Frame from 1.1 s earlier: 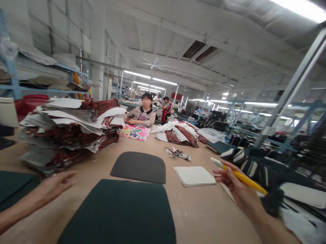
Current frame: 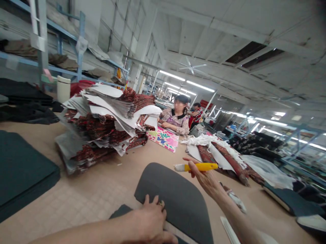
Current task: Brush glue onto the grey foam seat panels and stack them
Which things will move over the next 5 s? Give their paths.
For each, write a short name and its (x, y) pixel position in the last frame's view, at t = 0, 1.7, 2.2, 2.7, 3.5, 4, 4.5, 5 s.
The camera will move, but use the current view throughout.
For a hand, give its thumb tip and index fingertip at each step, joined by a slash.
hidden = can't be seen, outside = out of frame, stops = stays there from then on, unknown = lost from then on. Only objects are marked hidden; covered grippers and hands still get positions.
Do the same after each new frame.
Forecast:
yellow-handled glue brush: (197, 167) (165, 154) (174, 157) (209, 178) (236, 231) (172, 187) (186, 202) (243, 224)
right hand: (188, 163)/(183, 163) (160, 155)/(160, 154) (169, 157)/(169, 159) (203, 175)/(204, 181) (224, 219)/(228, 237) (162, 186)/(161, 187) (178, 205)/(178, 207) (227, 220)/(225, 220)

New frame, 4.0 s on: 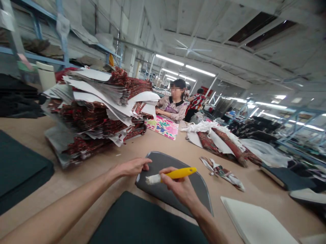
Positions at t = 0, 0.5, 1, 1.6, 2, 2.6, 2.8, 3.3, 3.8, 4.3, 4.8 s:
yellow-handled glue brush: (172, 175) (187, 189) (245, 206) (207, 183) (176, 146) (210, 164) (223, 177) (253, 201) (230, 211) (227, 198) (219, 184)
grey foam seat panel: (174, 183) (174, 183) (174, 183) (174, 183) (174, 183) (174, 183) (174, 183) (174, 183) (175, 182) (175, 170) (172, 175)
left hand: (142, 166)/(152, 163) (143, 168)/(153, 165) (146, 166)/(153, 163) (144, 168)/(156, 165) (158, 188)/(167, 184) (155, 185)/(166, 180) (154, 183)/(165, 178) (160, 202)/(167, 183) (160, 199)/(165, 189) (160, 182)/(163, 187) (151, 193)/(166, 177)
right hand: (161, 175)/(160, 175) (179, 192)/(178, 194) (229, 203)/(226, 203) (197, 182)/(198, 184) (170, 145)/(170, 147) (202, 161)/(203, 164) (217, 176)/(217, 179) (239, 191)/(229, 183) (216, 207)/(211, 195) (217, 204)/(215, 181) (214, 184)/(211, 168)

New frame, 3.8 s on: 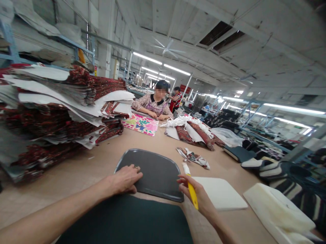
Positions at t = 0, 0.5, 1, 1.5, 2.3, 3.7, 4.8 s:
yellow-handled glue brush: (191, 186) (190, 176) (187, 167) (192, 153) (179, 137) (240, 162) outside
grey foam seat panel: (151, 174) (151, 164) (150, 169) (151, 151) (142, 148) (175, 143) (187, 156)
left hand: (134, 192)/(140, 181) (133, 177)/(137, 180) (125, 188)/(140, 170) (113, 158)/(111, 137) (136, 190)/(140, 172) (121, 136)/(115, 132) (59, 168)/(58, 162)
right hand: (180, 185)/(178, 177) (183, 183)/(181, 165) (183, 168)/(181, 156) (183, 152)/(185, 143) (176, 143)/(171, 130) (222, 155)/(230, 147) (299, 198)/(306, 164)

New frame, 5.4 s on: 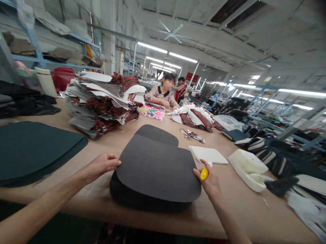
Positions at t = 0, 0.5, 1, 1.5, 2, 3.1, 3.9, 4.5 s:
yellow-handled glue brush: (205, 172) (200, 174) (196, 174) (195, 175) (193, 177) (194, 178) (193, 174) (195, 175)
grey foam seat panel: (158, 168) (156, 170) (154, 170) (153, 171) (153, 174) (153, 180) (151, 169) (151, 169)
left hand: (123, 163)/(118, 163) (122, 168)/(117, 168) (121, 169)/(116, 169) (120, 170)/(116, 170) (119, 172)/(116, 171) (115, 176)/(115, 175) (157, 197)/(168, 181) (154, 197)/(167, 190)
right hand: (195, 168)/(199, 159) (190, 171)/(194, 162) (188, 172)/(190, 162) (187, 172)/(189, 163) (185, 174)/(188, 165) (185, 177)/(188, 167) (188, 174)/(187, 161) (189, 174)/(189, 162)

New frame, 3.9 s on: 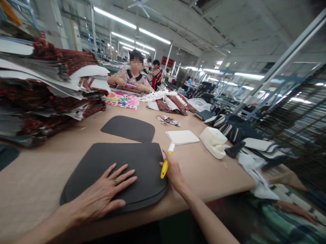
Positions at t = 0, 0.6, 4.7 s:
left hand: (126, 201)/(138, 179) (124, 201)/(139, 188) outside/(10, 170)

